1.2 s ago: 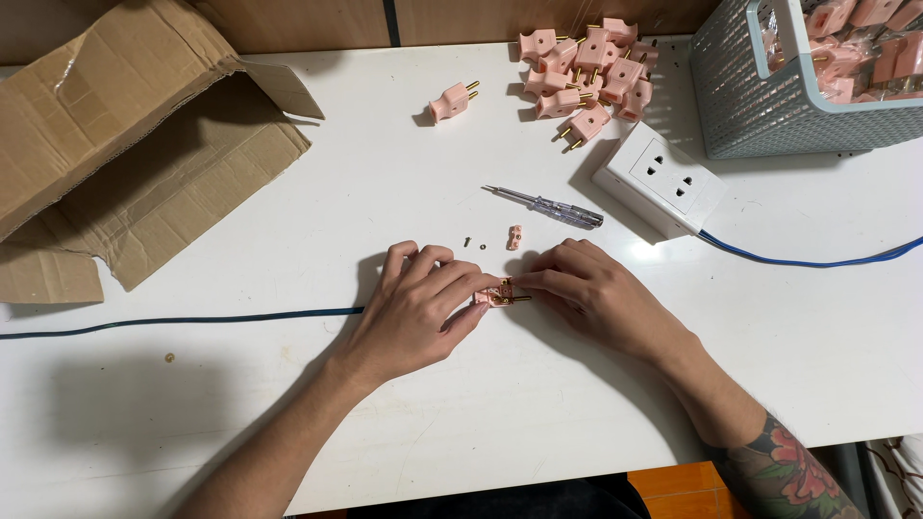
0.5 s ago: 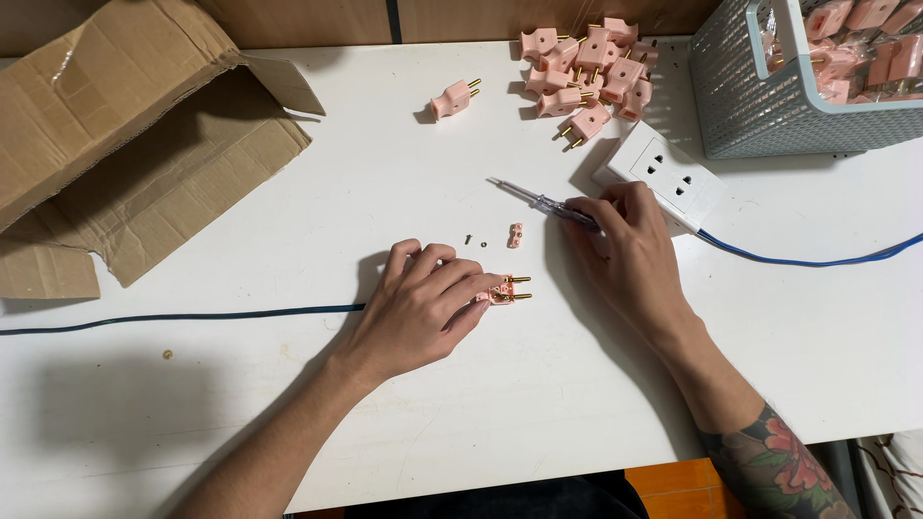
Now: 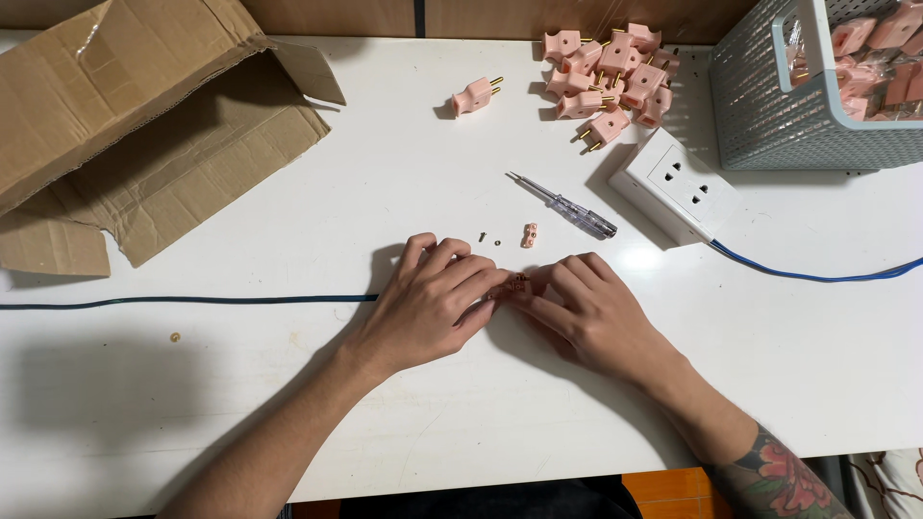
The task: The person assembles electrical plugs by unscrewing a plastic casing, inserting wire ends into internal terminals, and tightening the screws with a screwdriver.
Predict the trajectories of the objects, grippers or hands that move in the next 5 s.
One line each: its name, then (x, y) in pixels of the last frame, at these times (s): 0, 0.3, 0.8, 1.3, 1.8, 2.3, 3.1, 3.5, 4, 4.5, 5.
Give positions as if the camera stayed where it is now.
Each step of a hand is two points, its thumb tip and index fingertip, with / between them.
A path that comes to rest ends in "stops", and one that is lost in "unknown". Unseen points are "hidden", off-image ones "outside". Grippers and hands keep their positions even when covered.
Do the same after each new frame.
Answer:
dark blue cable: (252, 298) (249, 300) (247, 301) (245, 304) (246, 304) (247, 304) (246, 303) (234, 303) (227, 302) (244, 305) (251, 303)
left hand: (496, 294)/(500, 290) (497, 292)/(506, 276) (501, 286)/(511, 257) (513, 301)/(512, 275) (508, 307)/(511, 276) (488, 284)/(488, 261) (460, 259)/(461, 250) (443, 257)/(439, 239) (414, 315)/(407, 280) (496, 323)/(501, 273) (485, 312)/(482, 276)
right hand: (522, 303)/(520, 301) (527, 299)/(525, 272) (524, 286)/(522, 275) (525, 304)/(524, 290) (544, 302)/(524, 289) (548, 296)/(543, 281) (542, 277)/(541, 268) (476, 261)/(479, 253) (467, 265)/(475, 255) (563, 277)/(562, 268) (534, 284)/(531, 273)

